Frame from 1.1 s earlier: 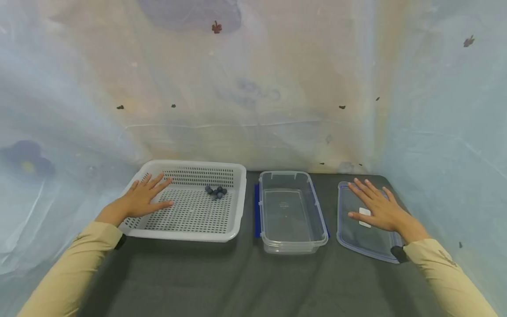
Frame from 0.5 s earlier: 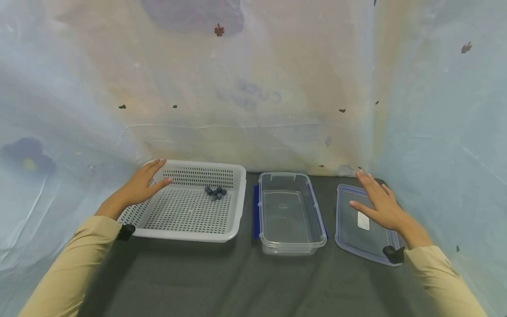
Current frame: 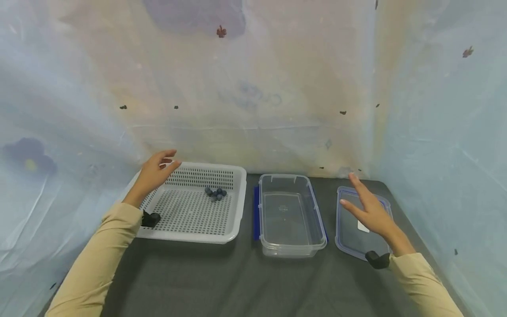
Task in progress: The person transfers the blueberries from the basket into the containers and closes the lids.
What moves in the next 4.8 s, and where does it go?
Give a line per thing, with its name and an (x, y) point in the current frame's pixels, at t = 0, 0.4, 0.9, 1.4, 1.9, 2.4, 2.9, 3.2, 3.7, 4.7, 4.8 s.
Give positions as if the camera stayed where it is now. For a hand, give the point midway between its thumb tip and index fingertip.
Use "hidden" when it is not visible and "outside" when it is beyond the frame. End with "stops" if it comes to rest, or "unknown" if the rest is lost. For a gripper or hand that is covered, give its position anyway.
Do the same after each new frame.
blueberry: (210, 193) (210, 193) (210, 193) (210, 193) (210, 193) (209, 193) (208, 192) (207, 189) (204, 182) (211, 171) (213, 170)
left hand: (174, 157) (180, 159) (188, 165) (198, 175) (201, 189) (202, 191) (203, 191) (202, 188) (199, 181) (206, 171) (209, 169)

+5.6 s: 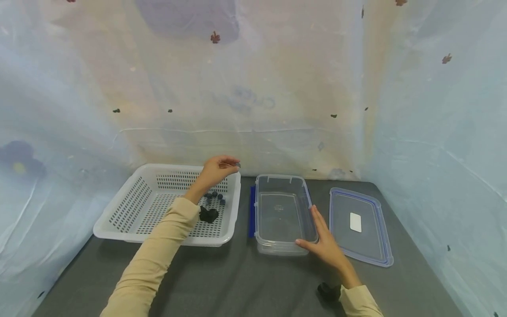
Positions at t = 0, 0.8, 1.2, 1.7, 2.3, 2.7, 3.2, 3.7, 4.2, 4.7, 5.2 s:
blueberry: (239, 166) (271, 167) (281, 172) (290, 180) (291, 194) (288, 201) stops
left hand: (235, 166) (267, 167) (277, 172) (285, 179) (286, 192) (284, 201) (284, 205) (284, 202) (291, 188) (291, 176) (285, 170)

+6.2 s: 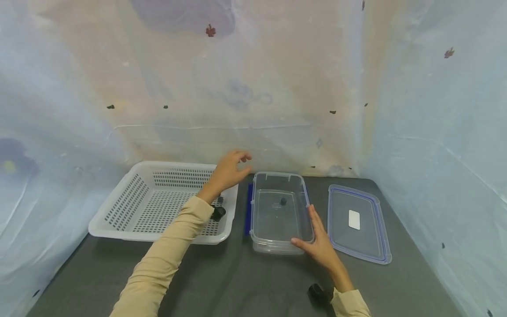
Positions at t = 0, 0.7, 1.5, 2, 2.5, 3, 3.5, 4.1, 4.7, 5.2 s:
blueberry: (206, 200) (206, 200) (206, 200) (206, 200) (207, 199) (210, 190) (212, 183) (219, 175) (237, 173) (259, 171)
left hand: (248, 163) (211, 167) (201, 190) (202, 200) (202, 198) (205, 189) (207, 183) (215, 177) (233, 173) (255, 171)

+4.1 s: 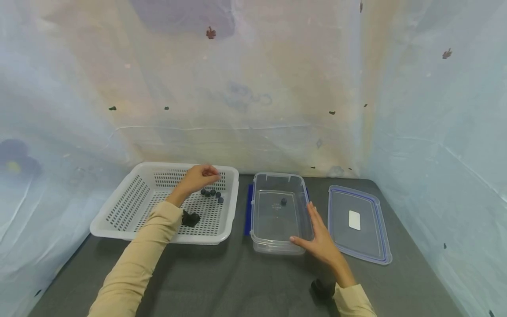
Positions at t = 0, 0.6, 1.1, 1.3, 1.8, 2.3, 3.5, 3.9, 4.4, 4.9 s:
blueberry: (219, 175) (237, 173) (259, 171) (267, 171) (282, 174) (286, 179) (280, 196) (280, 204) stops
left hand: (215, 177) (233, 173) (255, 171) (264, 171) (279, 173) (281, 177) (276, 196) (278, 202) (278, 204) (282, 195)

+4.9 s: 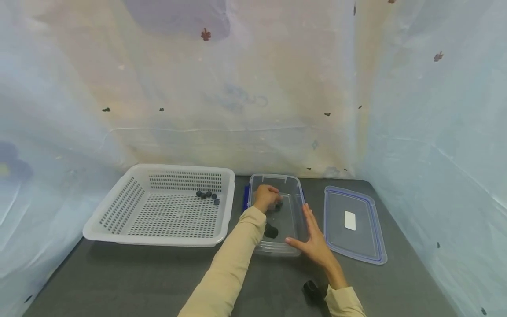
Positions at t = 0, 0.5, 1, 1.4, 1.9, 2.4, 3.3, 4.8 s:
left hand: (277, 196) (278, 184) (274, 175) (262, 168) (232, 163) (204, 165) (192, 182) (194, 192)

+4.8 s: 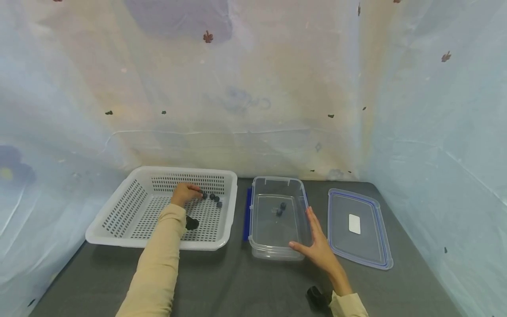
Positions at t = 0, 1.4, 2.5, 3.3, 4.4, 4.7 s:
blueberry: (201, 195) (215, 170) (259, 165) (283, 172) (283, 192) (280, 197)
left hand: (196, 194) (210, 171) (255, 166) (280, 173) (278, 192) (276, 196)

